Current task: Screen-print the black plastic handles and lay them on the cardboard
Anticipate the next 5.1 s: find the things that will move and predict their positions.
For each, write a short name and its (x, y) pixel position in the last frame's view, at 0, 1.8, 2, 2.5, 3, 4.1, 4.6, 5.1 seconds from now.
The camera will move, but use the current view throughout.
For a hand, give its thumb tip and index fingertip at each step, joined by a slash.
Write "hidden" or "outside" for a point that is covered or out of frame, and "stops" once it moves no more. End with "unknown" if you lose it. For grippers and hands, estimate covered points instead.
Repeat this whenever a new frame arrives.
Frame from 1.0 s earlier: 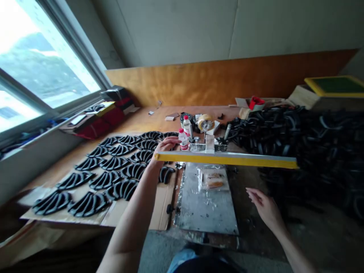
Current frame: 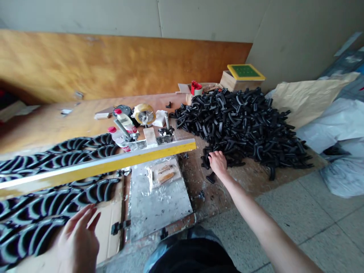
screen-printing frame with yellow edge: (108, 165) (160, 191) (162, 191) (163, 190) (161, 194) (115, 163) (149, 150) (160, 185)
small wooden squeegee: (150, 137) (150, 137) (152, 150) (158, 175) (149, 154) (144, 140) stops
curved black plastic handle: (209, 155) hidden hidden hidden hidden (89, 229) (37, 250) (37, 250)
curved black plastic handle: hidden hidden hidden hidden hidden (202, 161) (145, 178) hidden
right hand: (209, 158)/(210, 157) (180, 150)/(179, 145) (156, 152)/(153, 141) (160, 177)/(159, 181) (151, 158)/(143, 147) (205, 161)/(205, 157) (158, 178)/(156, 177) (178, 152)/(178, 149)

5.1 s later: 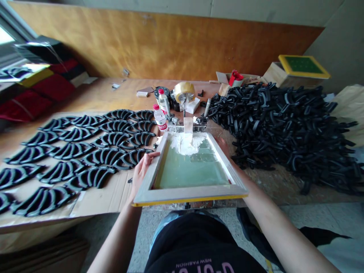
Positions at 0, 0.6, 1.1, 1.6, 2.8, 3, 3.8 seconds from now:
screen-printing frame with yellow edge: (189, 165) (189, 170) (190, 172) (190, 149) (184, 135) (184, 135) (189, 171)
small wooden squeegee: (188, 126) (187, 150) (189, 153) (186, 121) stops
curved black plastic handle: hidden hidden hidden hidden (232, 156) (199, 152) hidden
left hand: (149, 156)/(159, 156) (165, 171)/(161, 164) (164, 169)/(160, 163) (143, 139)/(153, 136) unknown
right hand: (211, 141)/(210, 137) (191, 152)/(189, 154) (188, 157)/(187, 157) (211, 132)/(212, 131) (230, 153)/(230, 152) (207, 155)/(204, 153) unknown

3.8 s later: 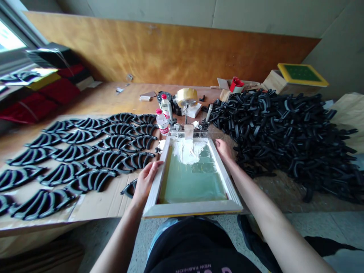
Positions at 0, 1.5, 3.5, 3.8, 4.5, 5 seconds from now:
screen-printing frame with yellow edge: (191, 175) (192, 172) (195, 135) (192, 172) (189, 175) (189, 176)
small wooden squeegee: (189, 133) (189, 133) (189, 133) (189, 133) (188, 162) (187, 149)
left hand: (158, 163)/(163, 162) (156, 160)/(161, 159) (143, 136)/(156, 138) (153, 157)/(162, 160) (166, 173)/(164, 168) (165, 172)/(162, 166)

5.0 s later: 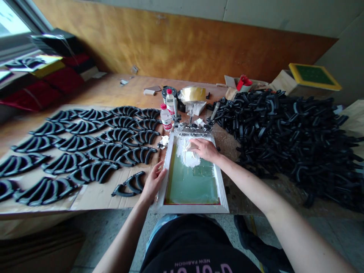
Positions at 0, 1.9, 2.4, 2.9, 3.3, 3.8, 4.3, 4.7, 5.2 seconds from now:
screen-printing frame with yellow edge: (192, 174) (232, 133) (232, 133) (232, 133) (193, 135) (193, 163) (191, 174) stops
small wooden squeegee: (192, 147) (195, 122) (195, 122) (195, 122) (195, 122) (195, 122) (195, 140) (196, 161) (193, 148)
curved black plastic handle: hidden (116, 199) (115, 190) stops
curved black plastic handle: hidden hidden (240, 166) (215, 156) (191, 157) hidden hidden hidden hidden
left hand: (168, 169)/(164, 162) (116, 202)/(118, 209) unknown
right hand: (192, 151)/(188, 145) (138, 192)/(138, 190) (236, 166)/(235, 167) (218, 164)/(215, 157) (198, 161)/(194, 158) (211, 146)/(209, 146) (193, 142)/(192, 141) (197, 163)/(195, 164) (192, 151)/(189, 146)

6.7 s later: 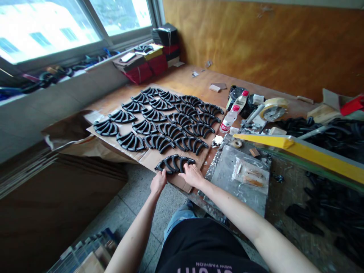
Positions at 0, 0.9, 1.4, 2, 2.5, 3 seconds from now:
left hand: (166, 168)/(166, 176) (154, 182)/(157, 189) (96, 144)/(104, 147) (88, 116)/(95, 120) (103, 118)/(104, 123) (104, 116)/(108, 119)
right hand: (179, 174)/(185, 169) (198, 152)/(199, 150) (204, 151)/(207, 152) (176, 137)/(182, 139) (113, 127)/(114, 130) (119, 125)/(121, 129)

